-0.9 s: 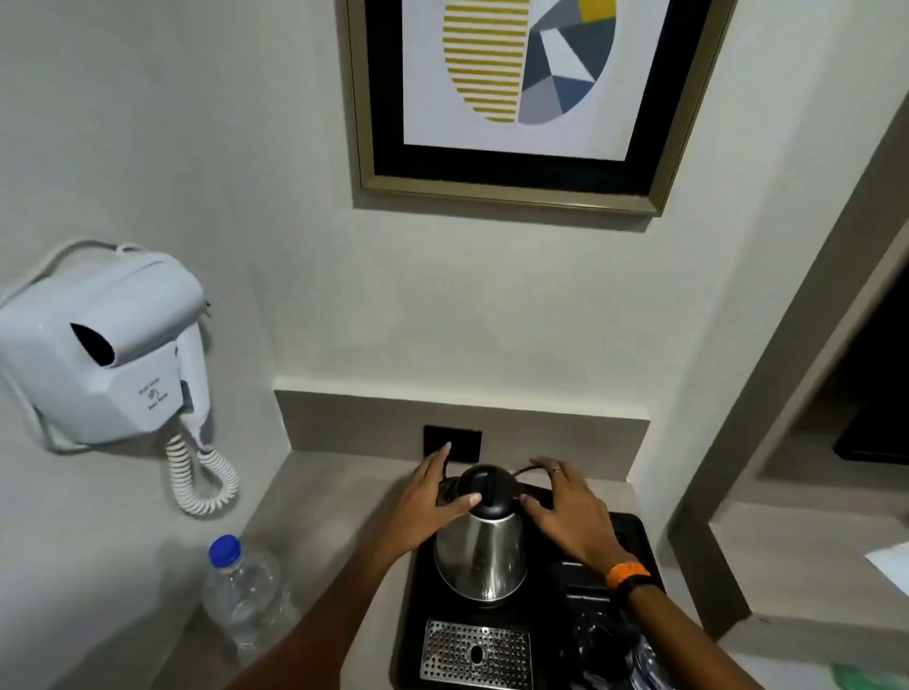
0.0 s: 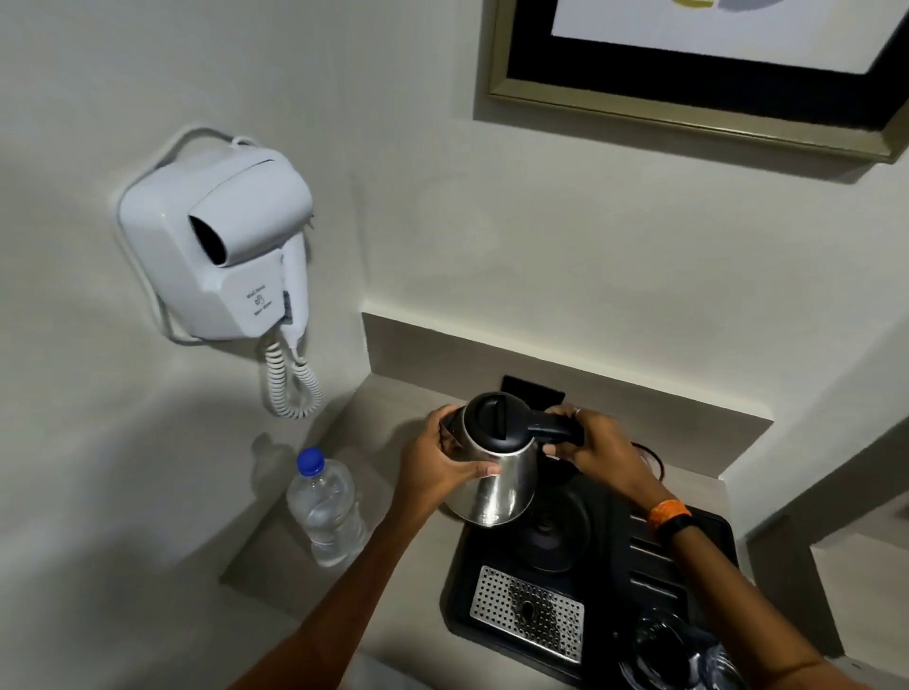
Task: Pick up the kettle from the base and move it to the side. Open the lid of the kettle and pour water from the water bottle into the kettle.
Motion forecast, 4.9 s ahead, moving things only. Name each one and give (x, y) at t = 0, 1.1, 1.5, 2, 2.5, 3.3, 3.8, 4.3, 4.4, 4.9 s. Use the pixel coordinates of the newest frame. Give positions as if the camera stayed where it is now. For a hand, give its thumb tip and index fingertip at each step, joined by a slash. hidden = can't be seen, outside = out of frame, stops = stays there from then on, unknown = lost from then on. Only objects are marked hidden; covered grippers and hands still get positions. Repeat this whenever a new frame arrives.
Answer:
stainless steel kettle with black lid: (493, 461) (420, 467) stops
clear plastic water bottle: (325, 511) (325, 511) (325, 511) (325, 511) (323, 508) (334, 490) (305, 477) (295, 477) (294, 476) (291, 484)
blue bottle cap: (310, 461) (310, 461) (310, 461) (305, 460) (300, 457) (313, 445) (320, 438) (328, 433) (329, 432) (337, 427)
left hand: (494, 473)/(457, 416) (421, 480)/(375, 439) (423, 463)/(370, 425) (315, 464)/(308, 440) (321, 456)/(309, 441) (357, 502)/(312, 467) (330, 491)/(325, 442) (321, 461)/(335, 420) (322, 461)/(335, 420) (320, 475)/(330, 429)
right hand: (543, 455)/(536, 423) (413, 427)/(425, 414) (423, 411)/(430, 415) (456, 398)/(439, 405) (457, 399)/(438, 405) (457, 399)/(441, 399) stops

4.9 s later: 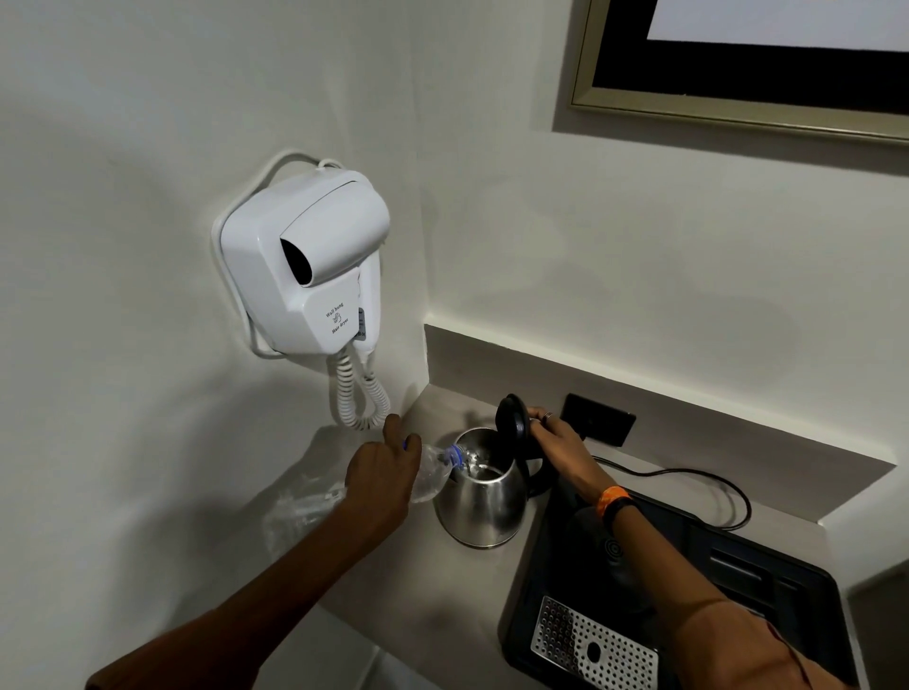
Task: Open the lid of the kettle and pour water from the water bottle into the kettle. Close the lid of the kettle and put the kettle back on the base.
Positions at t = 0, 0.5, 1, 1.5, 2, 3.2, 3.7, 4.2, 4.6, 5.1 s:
stainless steel kettle with black lid: (483, 489) (482, 488) (482, 489) (477, 488) (477, 489) (478, 492) (485, 490) (517, 474) (611, 504) (638, 531)
clear plastic water bottle: (362, 497) (366, 500) (377, 504) (387, 508) (375, 520) stops
blue bottle cap: (406, 442) (403, 445) (399, 457) (343, 494) (333, 474) (368, 470) stops
left hand: (390, 489)/(400, 444) (390, 519)/(396, 470) (396, 529)/(396, 473) (414, 517)/(368, 487) (363, 468)/(343, 455) (369, 470)/(380, 458) (468, 519)/(453, 471) (531, 517)/(482, 431) (625, 537)/(586, 430) (650, 568)/(623, 459)
right hand: (527, 421)/(513, 419) (528, 422)/(514, 418) (529, 421)/(514, 417) (528, 420)/(512, 416) (527, 418)/(508, 418) (484, 453)/(483, 432) (549, 465)/(526, 449) (574, 472)/(574, 437) (680, 508)/(684, 469) (714, 538)/(717, 496)

